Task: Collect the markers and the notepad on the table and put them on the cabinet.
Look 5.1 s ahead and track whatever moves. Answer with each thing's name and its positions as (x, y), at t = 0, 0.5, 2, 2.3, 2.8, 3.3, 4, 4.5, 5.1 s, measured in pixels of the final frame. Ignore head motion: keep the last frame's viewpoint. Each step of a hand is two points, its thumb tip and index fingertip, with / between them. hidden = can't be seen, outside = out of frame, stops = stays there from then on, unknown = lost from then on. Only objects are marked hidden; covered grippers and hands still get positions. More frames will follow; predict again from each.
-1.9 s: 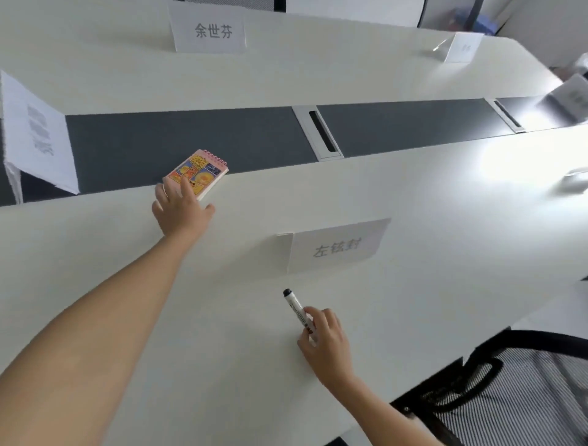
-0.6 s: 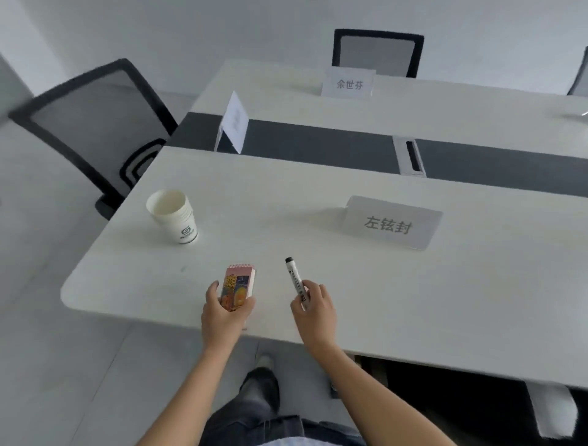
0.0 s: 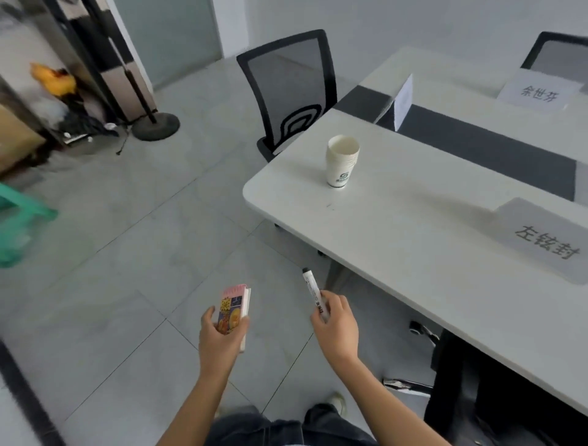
small colorful spiral notepad: (233, 313) outside outside outside outside outside outside outside outside
white marker with black cap: (316, 294) (100, 337) outside outside outside outside outside outside outside
left hand: (246, 317)/(215, 303) outside outside outside outside outside outside outside outside
right hand: (316, 307)/(317, 291) (104, 350)/(107, 335) outside outside outside outside outside outside outside

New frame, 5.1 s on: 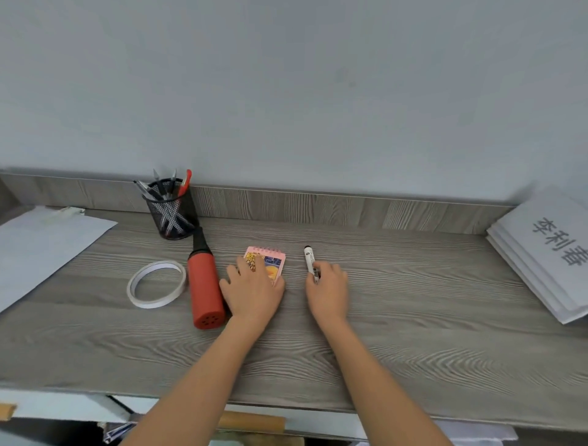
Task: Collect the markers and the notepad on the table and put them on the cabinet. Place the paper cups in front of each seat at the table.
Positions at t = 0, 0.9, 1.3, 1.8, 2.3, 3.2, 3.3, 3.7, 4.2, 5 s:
white marker with black cap: (312, 266) (297, 280) (297, 280) hidden hidden hidden hidden hidden hidden hidden
left hand: (278, 274)/(255, 262) (286, 330)/(284, 318) (296, 366)/(296, 351) unknown
right hand: (312, 271)/(314, 263) (348, 335)/(365, 316) outside unknown

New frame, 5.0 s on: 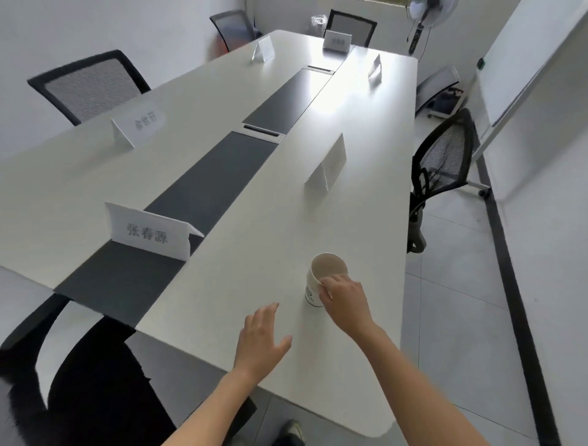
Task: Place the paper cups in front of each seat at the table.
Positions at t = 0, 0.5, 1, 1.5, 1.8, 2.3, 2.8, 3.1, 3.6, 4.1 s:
stack of white paper cups: (324, 279) (291, 304) (206, 324) (111, 338) (106, 342) (199, 333) (355, 375) (480, 433) outside outside
white paper cup: hidden hidden (220, 302) (220, 262) (217, 271) stops
left hand: (291, 329)/(276, 296) (298, 328)/(281, 282) (217, 346)/(188, 301) (126, 351)/(69, 321) (119, 356)/(64, 323) (206, 350)/(178, 302) (358, 404)/(353, 344) outside/(483, 400) outside/(582, 442) outside
right hand: (325, 283)/(324, 290) (306, 303)/(302, 314) (227, 318)/(224, 322) (219, 270)/(221, 271) (218, 290)/(217, 282) (211, 341)/(210, 326) (378, 393)/(369, 387) outside/(496, 443) outside outside

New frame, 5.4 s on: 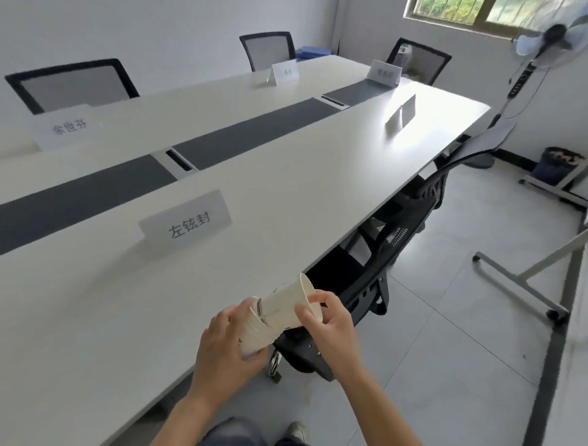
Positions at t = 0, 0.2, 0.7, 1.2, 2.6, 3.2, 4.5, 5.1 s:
stack of white paper cups: (256, 331) (224, 302) (184, 276) (156, 277) (520, 314) outside outside (587, 119)
white paper cup: (289, 303) (282, 272) (283, 228) (264, 223) (353, 217) hidden hidden hidden
left hand: (266, 349)/(252, 298) (238, 318)/(207, 277) (200, 285)/(163, 261) (174, 284)/(136, 263) (524, 342)/(523, 285) outside (586, 176)/(578, 158) (584, 131)/(581, 113)
right hand: (295, 309)/(299, 299) (284, 276)/(293, 264) (279, 228)/(288, 214) (262, 233)/(266, 216) (529, 314)/(535, 296) outside outside outside

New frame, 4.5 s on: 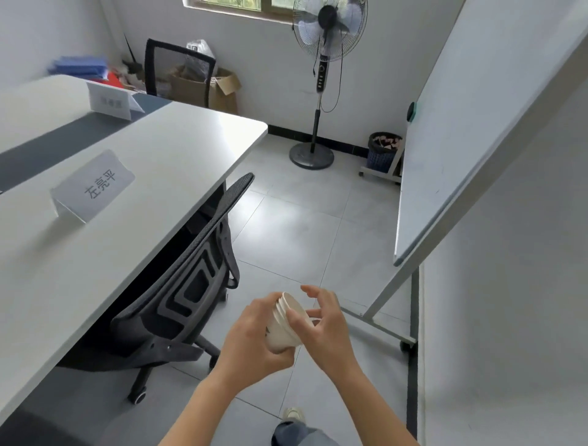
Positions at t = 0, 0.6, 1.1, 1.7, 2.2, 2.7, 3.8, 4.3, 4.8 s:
stack of white paper cups: (286, 323) (290, 197) (219, 142) (165, 179) (144, 208) (147, 203) (327, 141) (335, 124) (318, 97)
white paper cup: hidden hidden hidden (181, 159) (188, 159) (184, 154) (235, 114) hidden hidden
left hand: (293, 346)/(284, 292) (296, 216)/(289, 181) (228, 161)/(215, 130) (183, 181)/(146, 168) (161, 208)/(109, 204) (160, 205)/(114, 195) (329, 151)/(327, 134) (336, 130)/(336, 122) (320, 101)/(318, 97)
right hand: (289, 311)/(297, 285) (296, 186)/(299, 170) (220, 132)/(221, 119) (185, 143)/(182, 136) (181, 159)/(176, 147) (172, 158)/(174, 145) (328, 135)/(328, 130) (337, 117)/(336, 121) (320, 88)/(320, 93)

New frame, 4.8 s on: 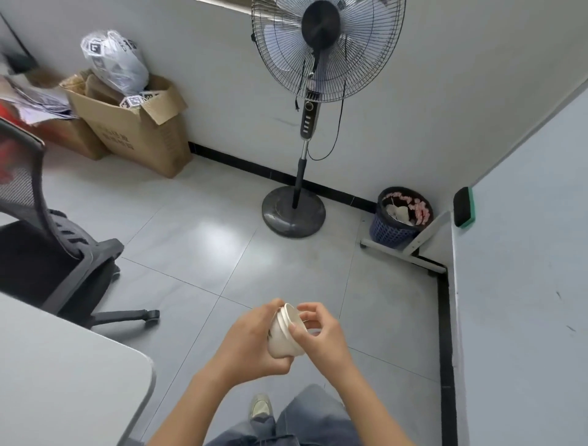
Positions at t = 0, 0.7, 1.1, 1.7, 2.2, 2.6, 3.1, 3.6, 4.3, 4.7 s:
stack of white paper cups: (285, 332) (275, 179) (222, 149) (121, 106) (61, 56) outside outside outside outside outside
left hand: (291, 352)/(288, 302) (286, 187)/(270, 168) (235, 153)/(218, 141) (135, 107)/(115, 97) (74, 56)/(48, 57) (15, 53)/outside outside outside outside outside
right hand: (289, 328)/(292, 309) (278, 173)/(276, 165) (223, 144)/(222, 137) (120, 102)/(118, 94) (56, 50)/(55, 44) outside outside outside outside outside

